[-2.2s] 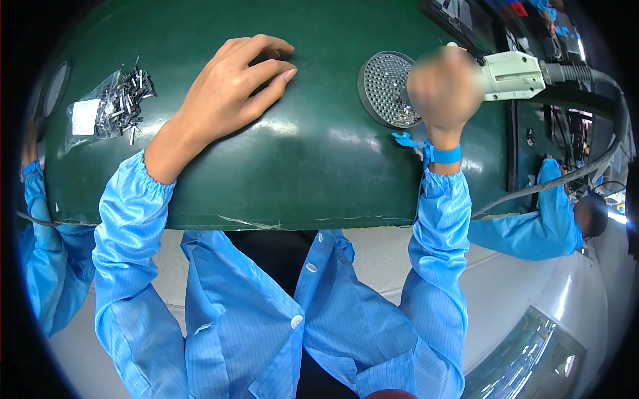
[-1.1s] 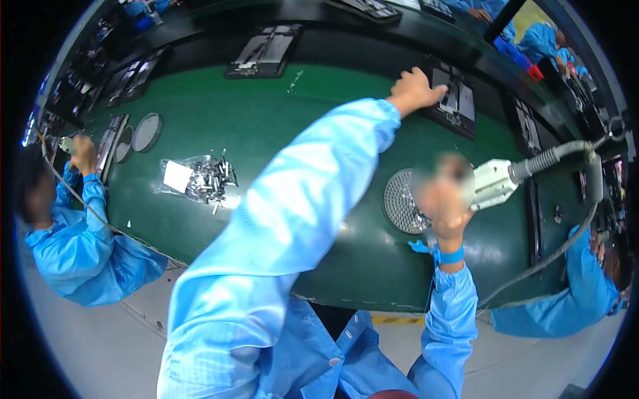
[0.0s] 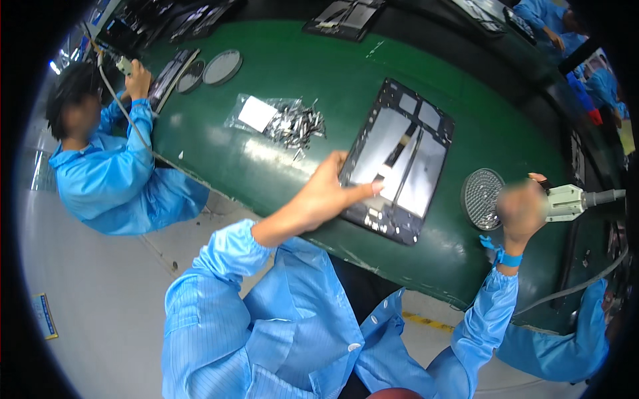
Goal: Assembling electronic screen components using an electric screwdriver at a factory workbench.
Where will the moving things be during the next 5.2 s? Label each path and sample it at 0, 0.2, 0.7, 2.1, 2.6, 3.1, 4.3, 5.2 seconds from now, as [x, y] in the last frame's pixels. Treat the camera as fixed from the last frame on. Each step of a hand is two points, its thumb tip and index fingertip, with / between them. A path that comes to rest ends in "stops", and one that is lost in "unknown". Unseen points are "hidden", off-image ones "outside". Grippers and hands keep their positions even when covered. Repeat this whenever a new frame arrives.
pale green electric screwdriver: [552, 204] [557, 206] [555, 202] [555, 209] [554, 210] [547, 207] [465, 161] [455, 156]
black and silver tablet screen assembly: [397, 162] [398, 208] [393, 217] [393, 217] [393, 217] [400, 249] [393, 267] [386, 264]
small metal component: hidden hidden hidden [390, 136] [394, 137] [408, 171] [416, 188] [415, 187]
left hand: [385, 186]/[364, 162] [373, 242]/[355, 211] [312, 104]/[307, 97] [384, 136]/[385, 132] [387, 135]/[388, 132] [399, 170]/[398, 166] [411, 183]/[414, 180] [407, 185]/[412, 180]
right hand: [534, 184]/[532, 173] [540, 185]/[536, 173] [538, 183]/[535, 169] [537, 190]/[532, 175] [537, 190]/[532, 176] [531, 182]/[520, 165] [448, 133]/[419, 126] [436, 127]/[416, 142]

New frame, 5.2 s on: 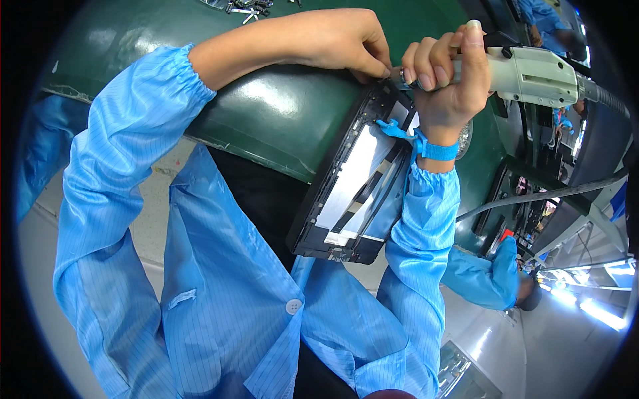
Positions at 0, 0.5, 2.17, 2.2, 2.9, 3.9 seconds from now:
pale green electric screwdriver: [502, 74] [487, 72] [525, 152] [524, 152] [521, 149] [534, 149]
black and silver tablet screen assembly: [357, 177] [376, 188] outside outside hidden hidden
left hand: [383, 75]/[381, 71] [329, 257]/[344, 206] [410, 73]/[413, 68] [411, 72]/[413, 66] [406, 71]/[409, 65] [413, 76]/[410, 68]
right hand: [489, 34]/[450, 33] [442, 31]/[442, 38] [510, 127]/[507, 114] [510, 127]/[507, 113] [511, 122]/[506, 118] [524, 127]/[515, 103]

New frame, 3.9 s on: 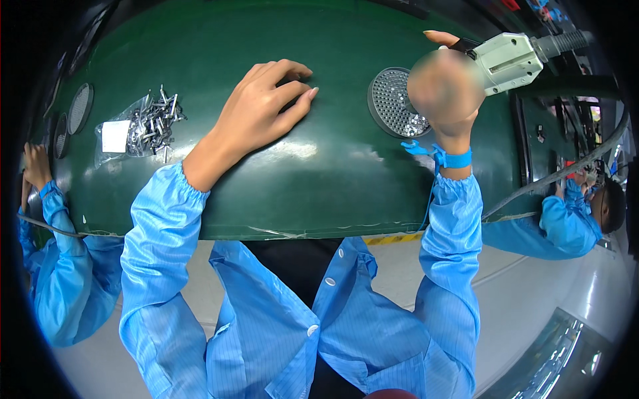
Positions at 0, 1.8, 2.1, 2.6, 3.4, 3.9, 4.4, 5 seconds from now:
pale green electric screwdriver: [489, 68] [464, 101] [468, 105] [464, 113] [461, 101] [461, 106] stops
left hand: [311, 97]/[307, 91] [365, 142]/[367, 130] [367, 125]/[371, 124] [370, 134]/[370, 129] [368, 137]/[367, 130] [375, 146]/[368, 137] [367, 132]/[359, 128] [370, 148]/[363, 135]
right hand: [451, 54]/[428, 34] [471, 74]/[455, 60] [459, 53]/[425, 43] [430, 64]/[390, 53] [426, 62]/[390, 47] [458, 73]/[436, 50] [422, 73]/[391, 52] [429, 81]/[397, 66]

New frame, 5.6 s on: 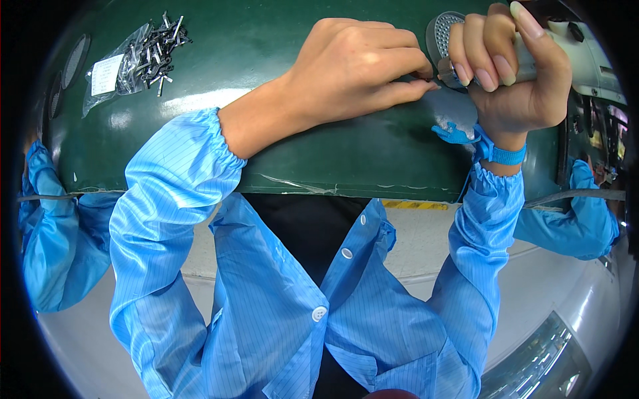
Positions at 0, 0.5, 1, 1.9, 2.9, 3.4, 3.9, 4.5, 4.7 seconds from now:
pale green electric screwdriver: [557, 60] [556, 57] [571, 70] [567, 65] [574, 59] [572, 57] [573, 56] [577, 57] [578, 58]
small metal component: hidden hidden hidden hidden hidden [148, 17] outside stops
left hand: [425, 88]/[417, 73] [423, 90]/[416, 72] [384, 9]/outside unknown
right hand: [524, 29]/[490, 10] [524, 33]/[492, 22] [524, 42]/[508, 13] [525, 33]/[515, 11] [525, 25]/[511, 2] stops

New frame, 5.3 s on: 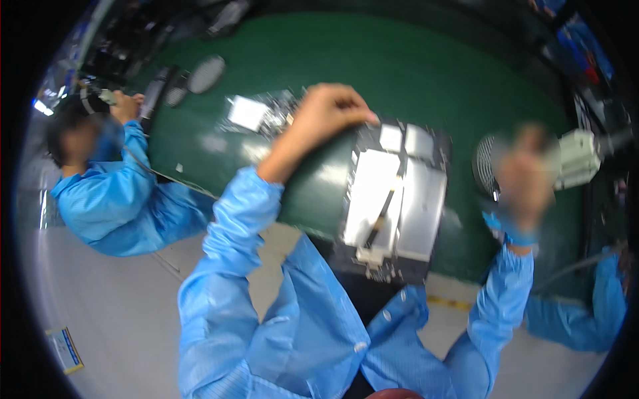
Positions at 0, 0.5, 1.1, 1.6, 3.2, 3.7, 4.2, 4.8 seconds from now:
pale green electric screwdriver: [561, 163] [560, 164] [480, 115] [446, 135] [416, 123] [420, 121] [435, 117] [540, 124]
black and silver tablet screen assembly: [393, 199] [393, 199] [406, 234] [392, 243] [383, 236] [385, 238] [396, 243] [408, 237]
small metal component: [378, 123] [375, 124] [396, 153] [398, 164] [393, 164] [392, 162] hidden hidden
left hand: [376, 120]/[366, 114] [371, 120]/[367, 118] [391, 151]/[391, 152] [392, 163]/[397, 160] [390, 159]/[395, 162] [391, 160]/[391, 164] [379, 160]/[394, 155] [367, 304]/[383, 262]
right hand: [527, 151]/[522, 129] [525, 153]/[521, 137] [438, 103]/[421, 90] [438, 114]/[402, 100] [391, 93]/[384, 120] [380, 93]/[385, 123] [387, 100]/[388, 105] [508, 99]/[498, 82]

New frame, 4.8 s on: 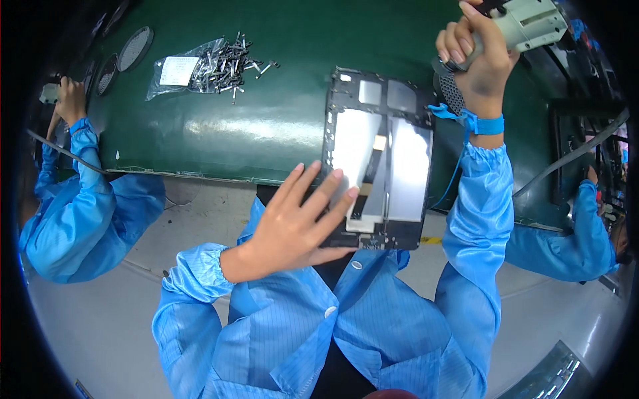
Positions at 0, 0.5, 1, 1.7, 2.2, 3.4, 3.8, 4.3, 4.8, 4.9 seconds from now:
pale green electric screwdriver: [509, 30] [558, 103] [537, 82] [532, 80] [534, 76] [532, 79] [530, 79] [539, 77] stops
black and silver tablet screen assembly: [378, 162] outside outside hidden hidden outside stops
black and silver tablet screen assembly: hidden hidden hidden hidden hidden [463, 1] outside [353, 111] [360, 130] [360, 130]
small metal component: hidden hidden hidden hidden hidden hidden hidden [261, 70] [262, 74] [271, 58]
left hand: [346, 251]/[354, 196] [354, 29]/[351, 1] [379, 2]/outside [385, 100]/[375, 99] unknown
right hand: [472, 5]/outside [541, 81]/[532, 65] [508, 64]/[498, 51] [507, 61]/[496, 50] [506, 56]/[493, 54] [496, 62]/[496, 51] [497, 62]/[496, 55] [507, 57]/[501, 47] stops

